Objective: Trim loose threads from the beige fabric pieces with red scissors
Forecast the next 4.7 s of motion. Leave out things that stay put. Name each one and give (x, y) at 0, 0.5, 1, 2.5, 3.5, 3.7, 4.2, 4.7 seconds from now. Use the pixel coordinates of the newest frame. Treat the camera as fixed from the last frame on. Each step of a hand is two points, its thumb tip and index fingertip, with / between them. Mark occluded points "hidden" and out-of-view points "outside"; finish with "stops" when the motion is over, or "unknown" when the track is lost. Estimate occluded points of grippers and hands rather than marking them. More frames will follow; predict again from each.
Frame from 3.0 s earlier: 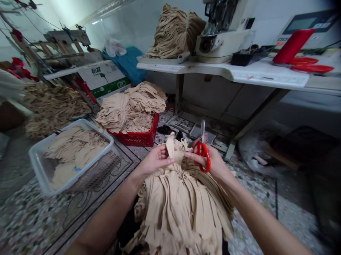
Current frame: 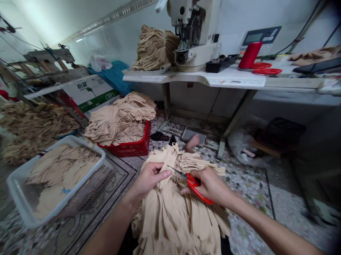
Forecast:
red-handled scissors: (193, 184) (194, 185) (192, 163) (199, 178) (194, 178) (194, 178) (193, 167) (187, 163)
left hand: (173, 172)/(175, 173) (180, 178)/(178, 180) (175, 235)/(180, 222) (177, 164)/(176, 164) (182, 173)/(181, 173) (181, 173)/(181, 174) (165, 161)/(166, 162) (160, 157)/(160, 153)
right hand: (183, 187)/(199, 187) (184, 193)/(197, 186) (182, 168)/(193, 169) (192, 184)/(201, 180) (187, 184)/(198, 179) (186, 182)/(199, 181) (184, 176)/(196, 175) (177, 169)/(185, 172)

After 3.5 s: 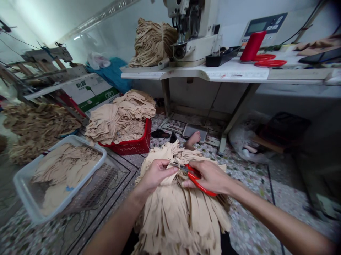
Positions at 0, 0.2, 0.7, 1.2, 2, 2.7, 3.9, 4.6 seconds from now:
red-handled scissors: (193, 176) (193, 175) (192, 165) (186, 160) (183, 150) (198, 150) (201, 183) (197, 183)
left hand: (180, 170)/(180, 170) (179, 171)/(180, 172) (163, 159)/(165, 159) (160, 155)/(160, 151) (174, 170)/(170, 170) (180, 165)/(178, 166) (180, 172)/(180, 171) (179, 174)/(181, 171)
right hand: (186, 181)/(197, 176) (185, 180)/(198, 178) (183, 173)/(195, 172) (176, 167)/(185, 170) (170, 157)/(179, 155) (182, 159)/(191, 156) (192, 191)/(206, 186) (186, 188)/(198, 184)

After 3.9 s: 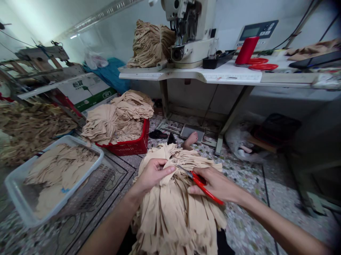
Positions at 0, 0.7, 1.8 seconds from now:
right hand: (189, 190)/(202, 184) (183, 186)/(195, 182) (186, 189)/(199, 184)

